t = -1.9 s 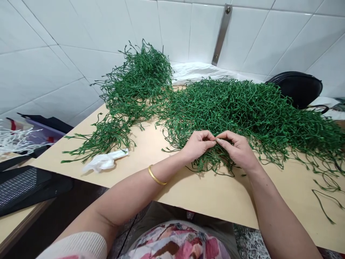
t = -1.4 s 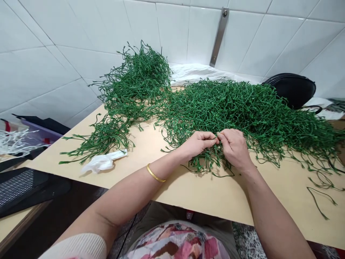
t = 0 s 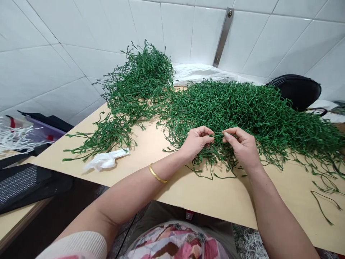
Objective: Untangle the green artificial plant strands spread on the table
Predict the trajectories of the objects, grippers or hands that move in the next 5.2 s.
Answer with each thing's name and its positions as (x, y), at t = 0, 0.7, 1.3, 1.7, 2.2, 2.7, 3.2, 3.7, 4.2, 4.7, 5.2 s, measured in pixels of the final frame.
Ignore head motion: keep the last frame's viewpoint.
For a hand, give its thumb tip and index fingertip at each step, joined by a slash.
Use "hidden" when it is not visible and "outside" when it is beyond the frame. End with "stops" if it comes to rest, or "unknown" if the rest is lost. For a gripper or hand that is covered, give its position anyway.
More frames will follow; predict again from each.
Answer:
left hand: (216, 140)/(215, 136) (217, 144)/(218, 142) (216, 143)/(213, 145) (217, 145)/(212, 148) (217, 147)/(213, 147) (219, 142)/(216, 142) (223, 144)/(217, 147) (218, 135)/(215, 138) (217, 142)/(216, 140) (218, 140)/(212, 142) (217, 142)/(213, 144)
right hand: (225, 135)/(223, 135) (225, 137)/(225, 137) (220, 140)/(217, 141) (216, 145)/(212, 143) (217, 143)/(217, 145) (220, 139)/(220, 145) (223, 137)/(226, 147) (243, 128)/(235, 127) (218, 141)/(214, 135) (220, 139)/(214, 136) (212, 142)/(212, 140)

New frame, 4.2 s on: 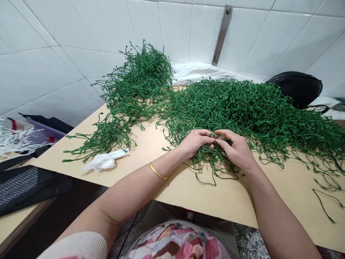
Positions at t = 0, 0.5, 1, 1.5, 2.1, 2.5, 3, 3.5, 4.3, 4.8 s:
left hand: (217, 141)/(216, 139) (218, 139)/(211, 141) (216, 141)/(212, 143) (223, 141)/(220, 143) (216, 132)/(217, 132) (217, 133)/(215, 133) (222, 137)/(216, 140) (222, 139)/(217, 141) (215, 133)/(216, 134) (219, 137)/(213, 137)
right hand: (218, 140)/(214, 134) (219, 138)/(213, 135) (211, 141)/(212, 139) (223, 133)/(225, 144) (241, 126)/(244, 118) (216, 141)/(220, 148) (227, 132)/(226, 138) (220, 137)/(216, 142) (231, 131)/(231, 125) (216, 141)/(217, 145)

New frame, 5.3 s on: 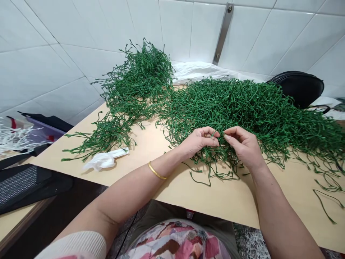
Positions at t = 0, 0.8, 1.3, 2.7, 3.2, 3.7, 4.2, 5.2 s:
small tangled bunch of green plant strands: (217, 152) (216, 154) (215, 153) (210, 144) (212, 146) (218, 148) (216, 149) (224, 139)
left hand: (220, 144)/(220, 138) (218, 141)/(218, 138) (218, 140)/(217, 136) (214, 125)/(211, 126) (214, 128)/(212, 120) (221, 139)/(222, 138) (214, 134)/(211, 137) (213, 124)/(209, 126)
right hand: (224, 137)/(224, 136) (219, 140)/(219, 143) (214, 143)/(215, 141) (218, 141)/(215, 136) (219, 140)/(219, 137) (226, 132)/(226, 139) (218, 138)/(216, 143) (248, 123)/(242, 127)

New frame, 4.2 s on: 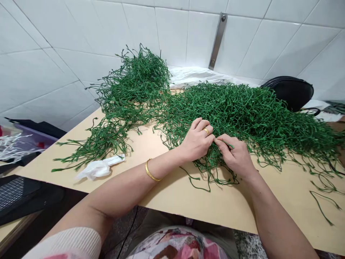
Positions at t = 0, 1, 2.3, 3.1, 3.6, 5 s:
small tangled bunch of green plant strands: (215, 154) (222, 144) (227, 122) (210, 176) (214, 180) (205, 142)
left hand: (212, 138)/(210, 141) (211, 129)/(207, 131) (202, 130)/(198, 134) (197, 204)/(201, 204) (203, 198)/(203, 200) (198, 156)/(191, 157)
right hand: (216, 142)/(215, 147) (246, 127)/(240, 131) (251, 117)/(243, 102) (234, 185)/(229, 173) (229, 200)/(230, 191) (214, 170)/(212, 162)

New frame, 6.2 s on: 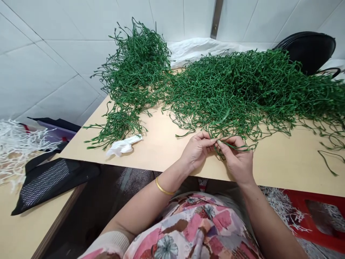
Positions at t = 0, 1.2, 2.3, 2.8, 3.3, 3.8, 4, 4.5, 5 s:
small tangled bunch of green plant strands: (221, 127) (222, 128) (232, 122) (235, 121) (236, 121) (221, 107) (221, 107) (224, 108) (224, 108)
left hand: (218, 142)/(210, 140) (219, 139)/(215, 142) (229, 130)/(221, 134) (230, 131)/(220, 134) (230, 132)/(224, 135) (213, 109)/(212, 113) (215, 112)/(213, 117) (223, 119)/(216, 127) (218, 117)/(216, 120)
right hand: (220, 144)/(220, 143) (220, 146)/(220, 142) (231, 137)/(232, 137) (225, 136)/(226, 144) (234, 138)/(236, 148) (226, 123)/(225, 129) (226, 117)/(227, 128) (221, 123)/(222, 123) (217, 127)/(214, 127)

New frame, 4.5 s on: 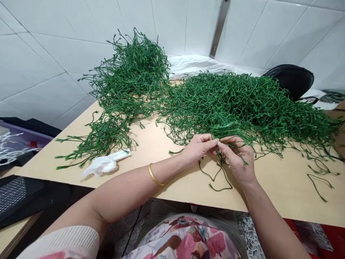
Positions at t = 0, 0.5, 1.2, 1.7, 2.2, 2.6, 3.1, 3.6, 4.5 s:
small tangled bunch of green plant strands: (224, 129) (224, 130) (222, 135) (225, 130) (234, 142) (238, 155) (236, 154) (235, 153) (233, 146)
left hand: (222, 141)/(214, 147) (217, 138)/(215, 140) (215, 146)/(216, 146) (215, 136)/(217, 140) (221, 147)/(226, 152) (231, 166)/(233, 174) (234, 172)/(232, 167) (229, 164)/(233, 160) (237, 164)/(233, 161)
right hand: (221, 144)/(221, 144) (216, 148)/(213, 148) (215, 153)/(214, 155) (255, 133)/(259, 139) (263, 157)/(257, 157) (241, 163)/(237, 164) (238, 163)/(243, 159) (237, 158)/(239, 151) (237, 156)/(237, 156)

